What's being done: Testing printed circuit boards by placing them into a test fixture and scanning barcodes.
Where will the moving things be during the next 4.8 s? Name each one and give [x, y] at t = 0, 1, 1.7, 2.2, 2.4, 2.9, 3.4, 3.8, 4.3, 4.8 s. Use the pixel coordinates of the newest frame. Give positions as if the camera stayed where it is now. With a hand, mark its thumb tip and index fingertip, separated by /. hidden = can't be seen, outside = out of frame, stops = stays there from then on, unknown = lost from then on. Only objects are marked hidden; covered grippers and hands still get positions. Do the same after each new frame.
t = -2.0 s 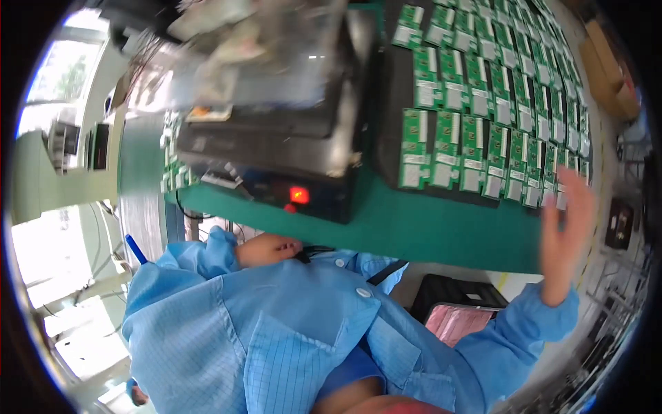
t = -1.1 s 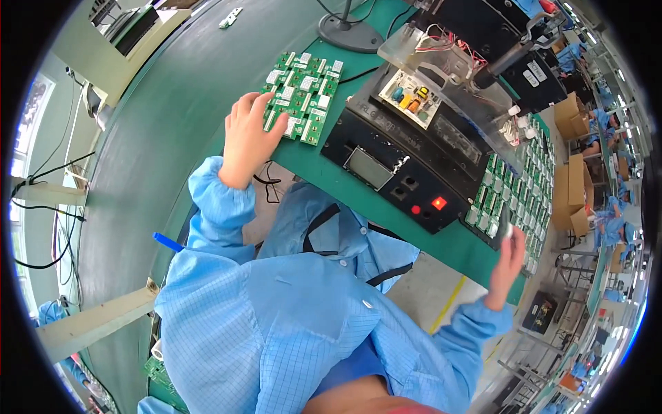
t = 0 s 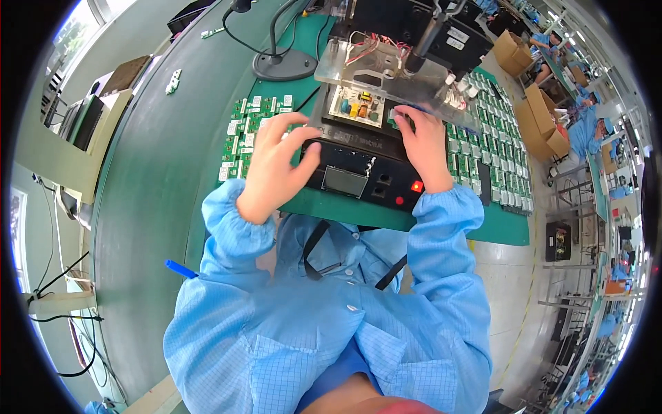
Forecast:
green circuit board: [398, 118] [417, 125] [428, 124] hidden hidden hidden hidden hidden hidden hidden
left hand: [311, 149]/[315, 134] outside [431, 45]/[458, 50] [402, 99]/[433, 98] [404, 96]/[436, 97] [402, 99]/[437, 97] [414, 115]/[437, 109] [397, 98]/[432, 98] [402, 97]/[433, 99] [397, 95]/[428, 98]
right hand: [398, 117]/[398, 109] [431, 137]/[430, 126] [463, 163]/[465, 149] [438, 134]/[455, 98] [447, 124]/[488, 93] [422, 134]/[446, 92] [434, 141]/[454, 97] [429, 136]/[452, 92] [428, 142]/[450, 93] [426, 141]/[447, 93]

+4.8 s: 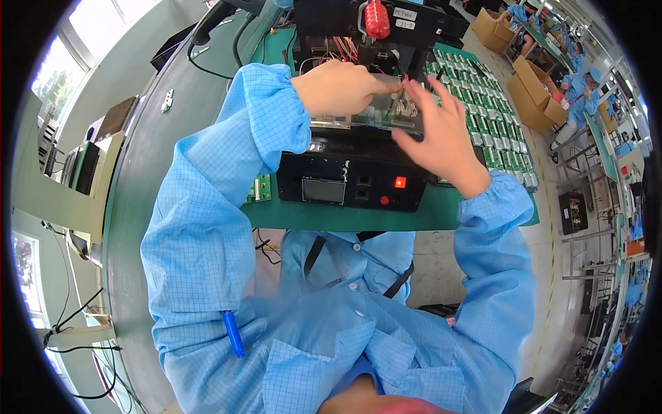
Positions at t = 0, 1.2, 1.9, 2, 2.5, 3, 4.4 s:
left hand: [362, 92]/[396, 89] [370, 96]/[397, 92] [372, 94]/[398, 92] [373, 92]/[398, 91] [371, 94]/[398, 92] [419, 129]/[408, 102] [428, 145]/[410, 94]
right hand: [402, 134]/[412, 78] [400, 136]/[412, 79] [409, 132]/[412, 77] [410, 131]/[414, 76] [407, 134]/[415, 79] [428, 69]/[423, 52] [410, 84]/[404, 75]

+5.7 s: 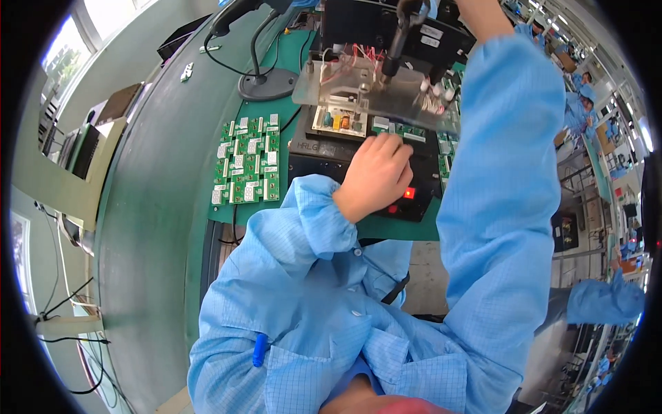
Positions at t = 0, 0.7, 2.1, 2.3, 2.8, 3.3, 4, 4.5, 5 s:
green circuit board: [399, 129] [402, 160] [167, 142] [150, 178] [139, 181] stops
green circuit board: hidden [444, 175] [453, 174] [433, 161] [379, 127] [385, 128] [396, 132] hidden hidden
left hand: [403, 167]/[401, 157] [365, 149]/[371, 146] [155, 139]/[156, 144] [127, 178]/[129, 180] [132, 174]/[134, 169] outside [388, 35]/[415, 28] [378, 113]/[398, 98] [386, 114]/[393, 107]
right hand: outside [505, 97]/[498, 100] [442, 193]/[447, 185] [404, 167]/[418, 164] [371, 132]/[378, 115] [380, 130]/[381, 115] [440, 187]/[436, 178] [421, 130]/[444, 92] [406, 134]/[420, 90]

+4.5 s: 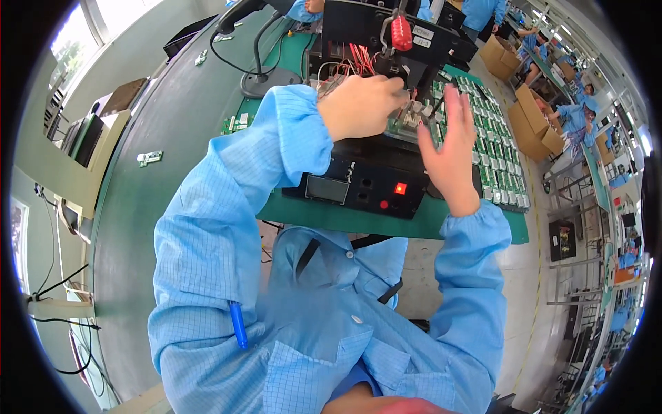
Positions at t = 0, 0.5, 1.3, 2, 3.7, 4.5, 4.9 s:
left hand: [381, 111]/[401, 98] [389, 113]/[396, 107] [389, 105]/[397, 102] [385, 93]/[386, 93] unknown
right hand: [422, 129]/[446, 93] [408, 133]/[422, 91] [410, 138]/[424, 93] [405, 126]/[419, 86] [424, 135]/[440, 92] [417, 138]/[436, 91] [419, 127]/[432, 84]

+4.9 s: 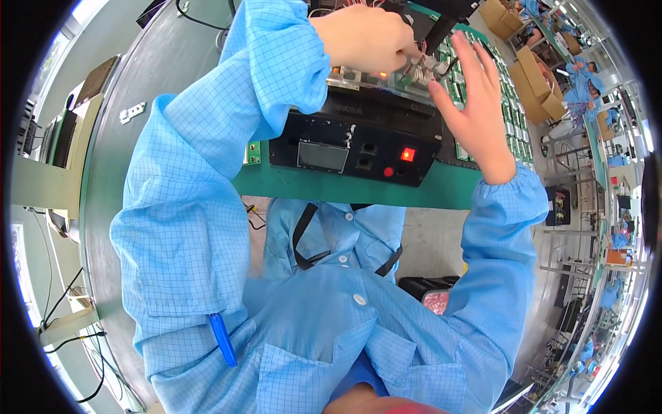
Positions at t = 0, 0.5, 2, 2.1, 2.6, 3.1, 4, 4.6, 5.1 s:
green circuit board: hidden hidden hidden hidden hidden hidden hidden [409, 90] [391, 108]
left hand: [398, 57]/[401, 52] [394, 56]/[415, 59] [414, 73]/[427, 60] [434, 96]/[445, 67] [436, 123]/[435, 79] [435, 127]/[438, 91] [436, 125]/[437, 93] [415, 106]/[416, 85] [396, 111]/[402, 100]
right hand: [432, 86]/[451, 40] [419, 97]/[432, 62] [450, 79]/[454, 47] [463, 56]/[467, 29] [429, 55]/[424, 49] [426, 53]/[421, 45] [432, 50]/[431, 41] unknown

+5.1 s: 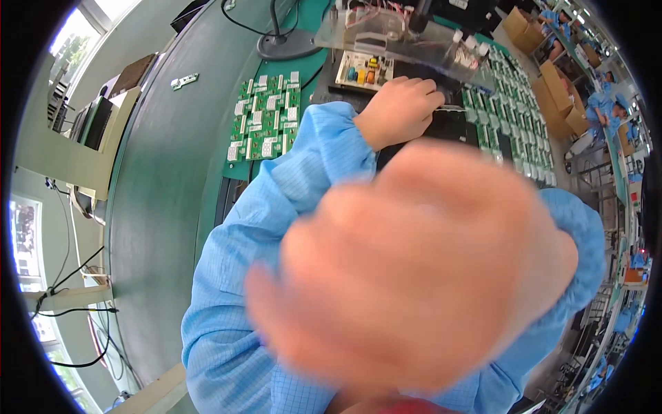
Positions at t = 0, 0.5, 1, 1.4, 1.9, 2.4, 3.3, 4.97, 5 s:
green circuit board: [443, 108] [347, 27] outside [296, 8] outside [257, 32] [173, 103] stops
green circuit board: [504, 152] [504, 152] [504, 152] [504, 152] [504, 152] [504, 152] [486, 166] [451, 88] [451, 88]
left hand: [446, 115]/[451, 106] outside outside [293, 8]/[299, 7] outside [254, 26]/[260, 28] [291, 158]/[294, 129] outside outside
right hand: [380, 207]/[352, 186] [447, 344]/[445, 327] [501, 175]/[499, 168] [498, 174]/[494, 169] [497, 174]/[495, 169] [498, 173]/[496, 166] [490, 181]/[481, 169] [421, 176]/[420, 165] [404, 203]/[403, 192]

